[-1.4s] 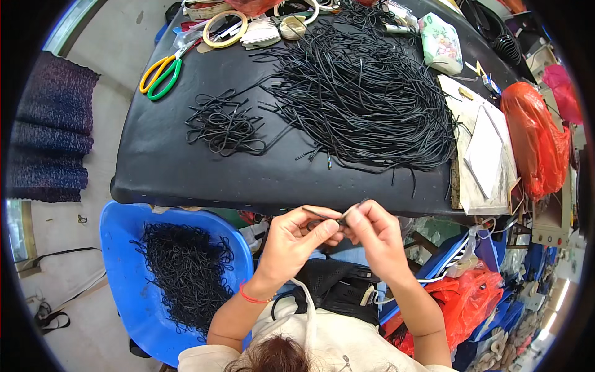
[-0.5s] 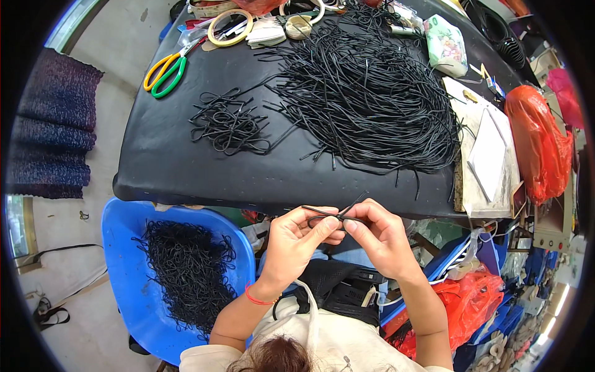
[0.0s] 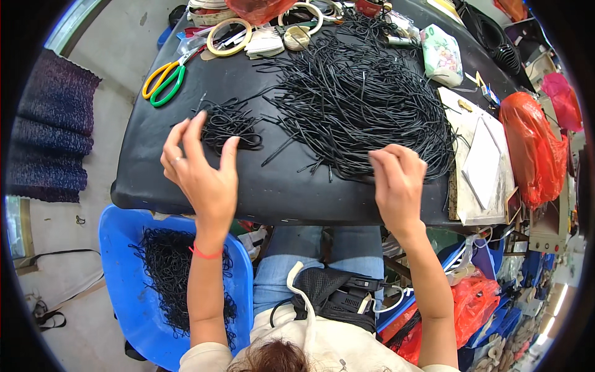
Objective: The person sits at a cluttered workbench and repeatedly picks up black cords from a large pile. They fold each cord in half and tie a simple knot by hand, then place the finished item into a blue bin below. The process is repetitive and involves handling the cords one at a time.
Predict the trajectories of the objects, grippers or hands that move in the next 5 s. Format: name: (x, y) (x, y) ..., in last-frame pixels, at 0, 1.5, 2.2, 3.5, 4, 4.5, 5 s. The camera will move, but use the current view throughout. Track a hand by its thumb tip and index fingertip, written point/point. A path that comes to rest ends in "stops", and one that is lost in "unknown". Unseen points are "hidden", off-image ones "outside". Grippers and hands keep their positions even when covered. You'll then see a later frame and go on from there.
black cord: hidden (326, 199) (341, 205) (335, 206) (341, 222) stops
left hand: (225, 136)/(205, 116) (320, 192)/(333, 198) (327, 222)/(331, 188) (330, 214)/(323, 198) (338, 236)/(332, 202) (344, 232)/(345, 235) (340, 235)/(344, 226)
right hand: (376, 163)/(377, 154) (349, 207)/(345, 194) (354, 208)/(351, 200) (341, 218)/(347, 219) (346, 206)/(345, 202) (351, 201)/(350, 204) (358, 190)/(356, 197)

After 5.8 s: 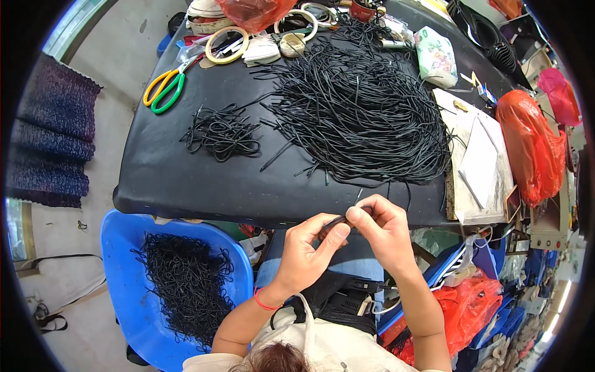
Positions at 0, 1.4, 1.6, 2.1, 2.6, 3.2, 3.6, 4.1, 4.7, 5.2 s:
black cord: hidden hidden hidden hidden hidden hidden (342, 194) (309, 188) (304, 210) (317, 201)
left hand: (343, 225)/(348, 221) (333, 225)/(350, 224) (329, 216)/(342, 211) (337, 221)/(337, 218) (318, 208)/(334, 210) (296, 167)/(299, 145) (312, 214)/(319, 200) (310, 198)/(318, 192) (288, 187)/(301, 185) (314, 210)/(317, 207)
right hand: (351, 211)/(351, 215) (355, 197)/(345, 204) (367, 184)/(351, 186) (347, 213)/(350, 213) (376, 194)/(345, 207) (363, 164)/(363, 154) (370, 191)/(367, 179) (333, 199)/(323, 184) (345, 207)/(345, 195) (353, 216)/(348, 202)

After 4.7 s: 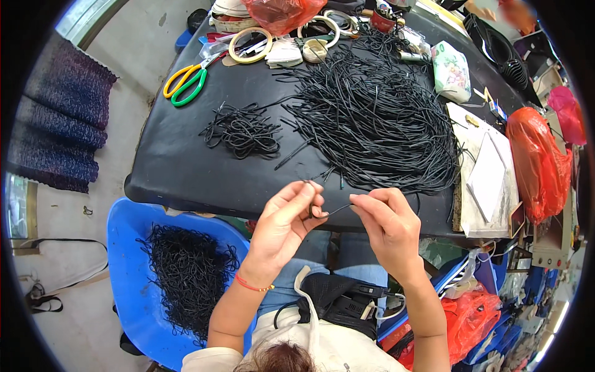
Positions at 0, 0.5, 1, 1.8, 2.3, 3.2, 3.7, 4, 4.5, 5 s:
black cord: (318, 212) (329, 205) (334, 210) (342, 216) (349, 233) (344, 234) (345, 232) (341, 223) (339, 216) (349, 229)
left hand: (304, 188)/(316, 188) (327, 212)/(329, 210) (325, 218)/(331, 206) (338, 232)/(337, 222) (344, 242)/(343, 233) (348, 240)/(351, 239) (349, 242)/(349, 233) (338, 228)/(342, 227) (335, 215)/(342, 209) (344, 227)/(357, 233)
right hand: (357, 211)/(358, 199) (364, 220)/(361, 206) (348, 235)/(341, 222) (337, 224)/(344, 212) (350, 212)/(350, 221) (350, 220)/(355, 230) (354, 212)/(358, 225) (353, 226)/(349, 224) (352, 233)/(346, 226) (355, 216)/(348, 214)

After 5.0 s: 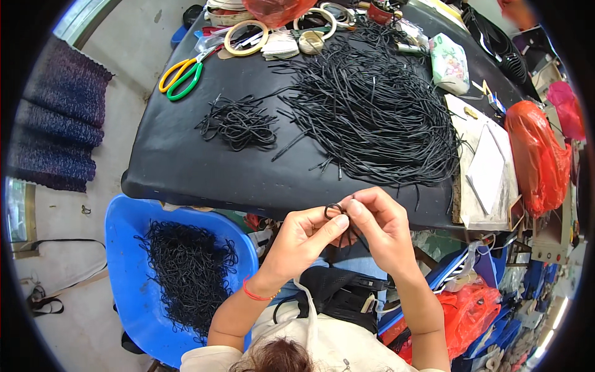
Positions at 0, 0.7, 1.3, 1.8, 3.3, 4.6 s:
black cord: (347, 219) (352, 216) (355, 230) (344, 221) (237, 158) (237, 158)
left hand: (342, 217)/(355, 223) (339, 217)/(344, 211) (348, 238)/(345, 229) (334, 215)/(343, 216) (312, 162)/(320, 138) (325, 192)/(336, 189)
right hand: (353, 206)/(346, 204) (362, 207)/(356, 210) (360, 214)/(360, 228) (356, 223)/(354, 217) (392, 171)/(395, 164) (348, 203)/(342, 185)

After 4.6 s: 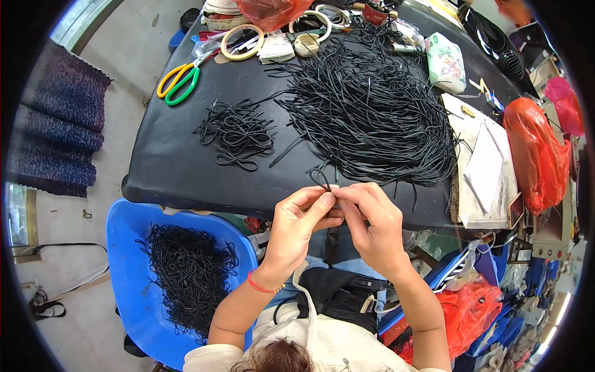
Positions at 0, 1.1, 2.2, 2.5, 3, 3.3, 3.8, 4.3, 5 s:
black cord: (327, 188) (338, 201) (338, 223) (342, 220) (350, 225) (344, 216) (345, 216) (349, 218) (348, 195)
left hand: (324, 194)/(334, 190) (330, 210)/(337, 195) (336, 229)/(329, 204) (346, 227)/(340, 216) (349, 237)/(355, 231) (341, 220)/(345, 215) (341, 220)/(342, 221) (348, 226)/(350, 215) (347, 203)/(352, 187)
right hand: (346, 205)/(340, 186) (352, 216)/(346, 206) (345, 203)/(341, 206) (346, 198)/(342, 206) (357, 192)/(359, 210) (352, 196)/(352, 208) (352, 223)/(349, 218) (354, 207)/(352, 209) (367, 197)/(361, 195)

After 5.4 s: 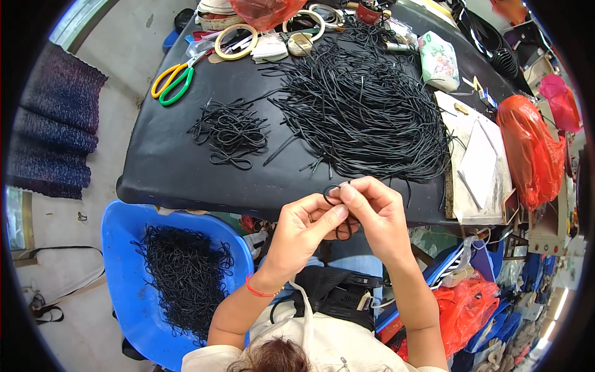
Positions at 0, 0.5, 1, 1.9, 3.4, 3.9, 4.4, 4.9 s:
black cord: (344, 208) (344, 213) (337, 201) (253, 153) hidden hidden hidden hidden
black cord: hidden hidden hidden hidden (330, 193) (328, 194) (310, 190) (319, 199)
left hand: (340, 208)/(348, 208) (335, 211)/(345, 211) (329, 207)/(332, 196) (266, 161)/(260, 158) (329, 201)/(335, 196) (324, 200)/(330, 194) (307, 189)/(314, 186) (320, 210)/(322, 209)
right hand: (348, 189)/(341, 191) (361, 183)/(345, 197) (351, 199)/(346, 195) (362, 173)/(362, 162) (354, 190)/(353, 177) (337, 200)/(339, 190) (348, 208)/(348, 198) (355, 214)/(354, 203)

